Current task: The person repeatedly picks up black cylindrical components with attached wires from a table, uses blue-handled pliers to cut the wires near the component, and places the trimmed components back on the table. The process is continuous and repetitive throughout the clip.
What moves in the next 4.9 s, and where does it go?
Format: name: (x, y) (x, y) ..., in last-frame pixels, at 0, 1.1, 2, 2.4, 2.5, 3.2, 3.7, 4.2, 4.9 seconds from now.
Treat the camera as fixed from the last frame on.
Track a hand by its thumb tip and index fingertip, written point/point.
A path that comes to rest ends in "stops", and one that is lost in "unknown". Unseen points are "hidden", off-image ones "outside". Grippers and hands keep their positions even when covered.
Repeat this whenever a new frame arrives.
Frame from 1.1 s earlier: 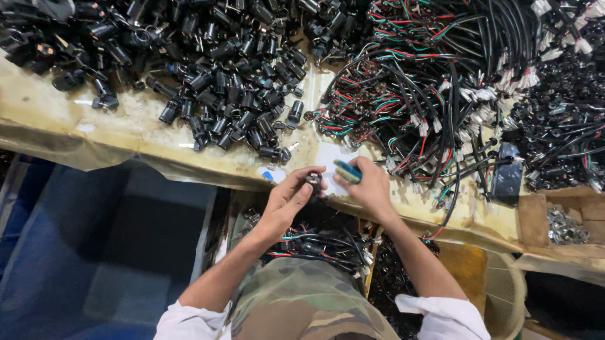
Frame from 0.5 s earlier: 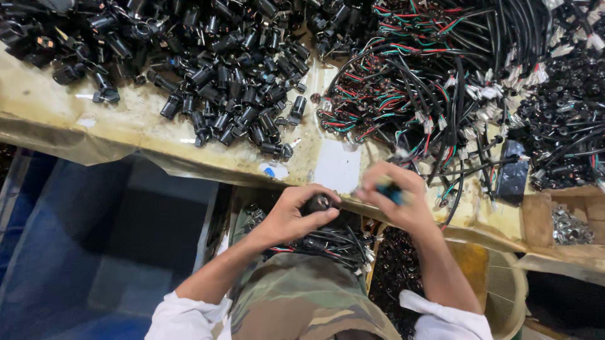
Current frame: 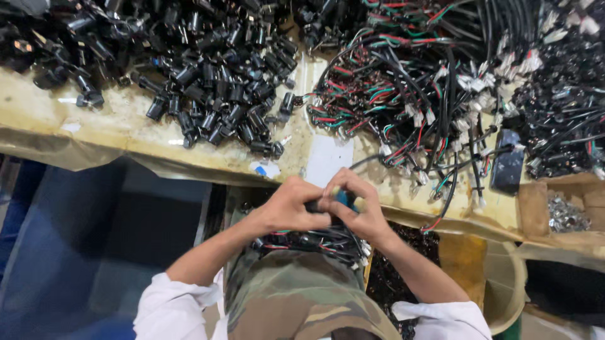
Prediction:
blue-handled pliers: (345, 198) (407, 209) (379, 140) (369, 129) (374, 107) (306, 137) (309, 176) (315, 178) (344, 202)
black cylindrical component: (313, 206) (334, 264) (281, 251) (280, 255) (283, 249) hidden hidden hidden hidden
black cylindrical component: (286, 105) (286, 105) (286, 105) (286, 105) (286, 105) (286, 105) (285, 136) (283, 168) (318, 222)
black cable with colored wires: (361, 162) (358, 196) (318, 248) (322, 266) (331, 260) (335, 249) hidden hidden hidden
black cable with colored wires: hidden hidden hidden hidden hidden hidden (328, 137) (328, 138) (348, 154)
tangled bunch of cables: (373, 93) (373, 93) (381, 102) (376, 95) (374, 84) (380, 82) stops
left hand: (329, 217)/(325, 207) (349, 264)/(330, 257) (288, 268)/(302, 258) (291, 275)/(312, 268) (294, 272)/(314, 265) (288, 250)/(315, 240) (289, 104)/(281, 93) (303, 173)/(289, 160) (324, 233)/(323, 219)
right hand: (322, 204)/(330, 194) (415, 204)/(390, 226) (366, 142)/(392, 132) (352, 127)/(373, 116) (355, 113)/(372, 97) (301, 132)/(300, 125) (310, 178)/(307, 162) (312, 177)/(314, 163) (315, 218)/(323, 202)

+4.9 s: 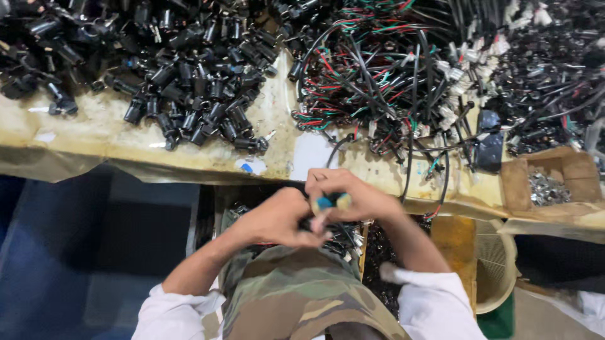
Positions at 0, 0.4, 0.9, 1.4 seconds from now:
blue-handled pliers: (331, 202) (389, 220) (391, 209) (389, 149)
black cylindrical component: (306, 223) (325, 251) (331, 261) (280, 231)
black cable with colored wires: (333, 155) (352, 184) (338, 196) (313, 194)
left hand: (314, 234)/(312, 221) (335, 258)/(326, 246) (340, 268)/(332, 257) (302, 240)/(302, 230)
right hand: (304, 220)/(311, 203) (426, 236)/(376, 230) (429, 201)/(384, 224) (369, 140)/(385, 141)

